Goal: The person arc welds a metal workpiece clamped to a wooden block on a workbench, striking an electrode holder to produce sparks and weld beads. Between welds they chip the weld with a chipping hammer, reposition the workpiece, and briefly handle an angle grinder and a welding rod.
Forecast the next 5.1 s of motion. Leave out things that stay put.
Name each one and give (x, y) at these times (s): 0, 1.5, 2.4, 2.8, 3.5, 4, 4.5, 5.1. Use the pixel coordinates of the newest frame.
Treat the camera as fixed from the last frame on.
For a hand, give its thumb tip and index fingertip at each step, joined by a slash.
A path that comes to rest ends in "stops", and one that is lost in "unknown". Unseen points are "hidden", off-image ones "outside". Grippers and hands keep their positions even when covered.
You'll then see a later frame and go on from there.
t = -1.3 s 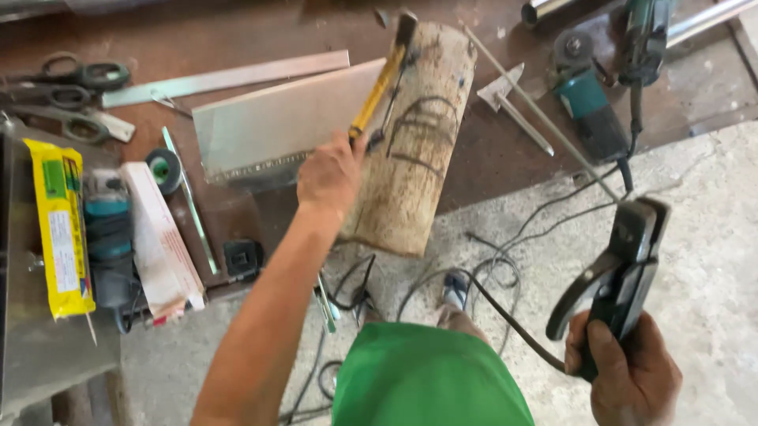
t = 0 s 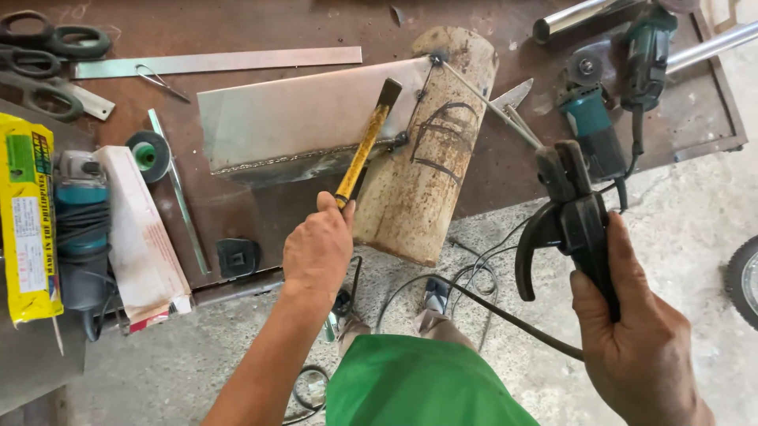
black electrode holder with welding rod: (580, 225) (554, 215) (545, 215) (546, 211) (537, 213) (534, 211) (546, 215) (537, 212)
left hand: (348, 205)/(323, 217) (350, 209)/(326, 221) (347, 211)/(326, 228) (328, 220)/(325, 210) (345, 214)/(325, 225) (349, 213)/(327, 227) (342, 214)/(318, 228) (343, 216)/(322, 231)
right hand: (585, 282)/(622, 215) (557, 278)/(586, 220) (552, 276)/(581, 215) (554, 279)/(580, 218) (548, 280)/(573, 219) (543, 275)/(571, 213) (555, 279)/(587, 215) (547, 275)/(577, 213)

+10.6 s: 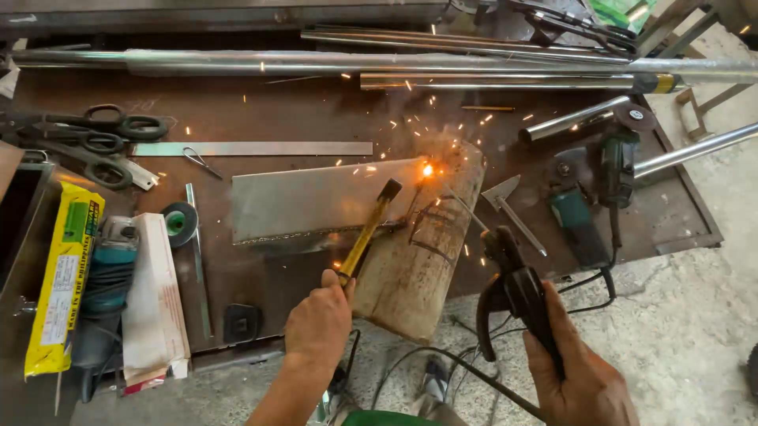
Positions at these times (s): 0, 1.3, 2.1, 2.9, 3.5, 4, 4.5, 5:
right hand: (532, 344)/(555, 285) (531, 345)/(551, 287) (526, 343)/(541, 286) (523, 344)/(539, 289) (527, 344)/(543, 290) (524, 343)/(538, 289) stops

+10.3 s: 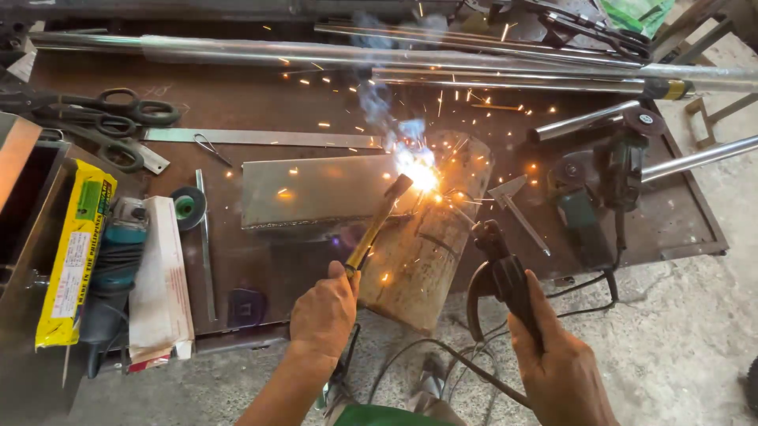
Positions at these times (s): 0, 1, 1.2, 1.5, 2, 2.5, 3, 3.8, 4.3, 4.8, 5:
left hand: (355, 276)/(333, 287) (341, 277)/(321, 290) (341, 275)/(321, 290) (342, 279)/(319, 291) (341, 276)/(322, 290) (341, 277)/(322, 289) (342, 277)/(320, 290) (341, 277)/(323, 290) (341, 277)/(322, 289) (336, 280)/(319, 284) (342, 277)/(322, 289)

